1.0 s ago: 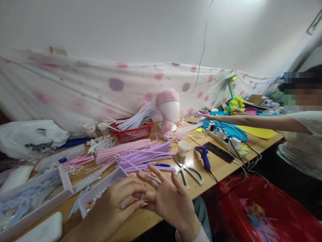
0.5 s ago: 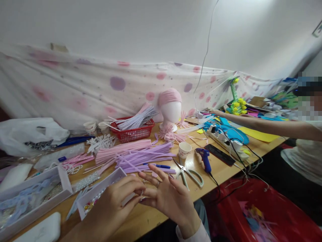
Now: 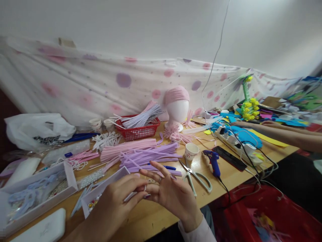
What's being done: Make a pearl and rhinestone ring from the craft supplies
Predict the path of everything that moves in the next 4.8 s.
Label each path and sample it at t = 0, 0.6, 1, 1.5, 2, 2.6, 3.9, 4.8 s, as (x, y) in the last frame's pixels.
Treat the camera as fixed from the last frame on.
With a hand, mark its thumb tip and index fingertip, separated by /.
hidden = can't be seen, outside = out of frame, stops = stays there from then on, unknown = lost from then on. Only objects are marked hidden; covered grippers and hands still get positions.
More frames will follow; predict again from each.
small pearl ring: hidden (150, 187) (153, 196) (153, 204) (147, 209) (145, 202) (146, 203) (142, 197)
left hand: (143, 190)/(151, 187) (150, 195)/(154, 191) (155, 202)/(158, 191) (155, 208)/(156, 200) (155, 220)/(153, 202) (143, 204)/(141, 203) (149, 209)/(153, 200) (141, 195)/(142, 199)
right hand: (172, 179)/(152, 163) (180, 183)/(167, 176) (190, 180)/(175, 178) (191, 173)/(184, 179) (191, 177)/(183, 185) (153, 196)/(150, 193) (151, 201)/(150, 205) (144, 202)/(142, 201)

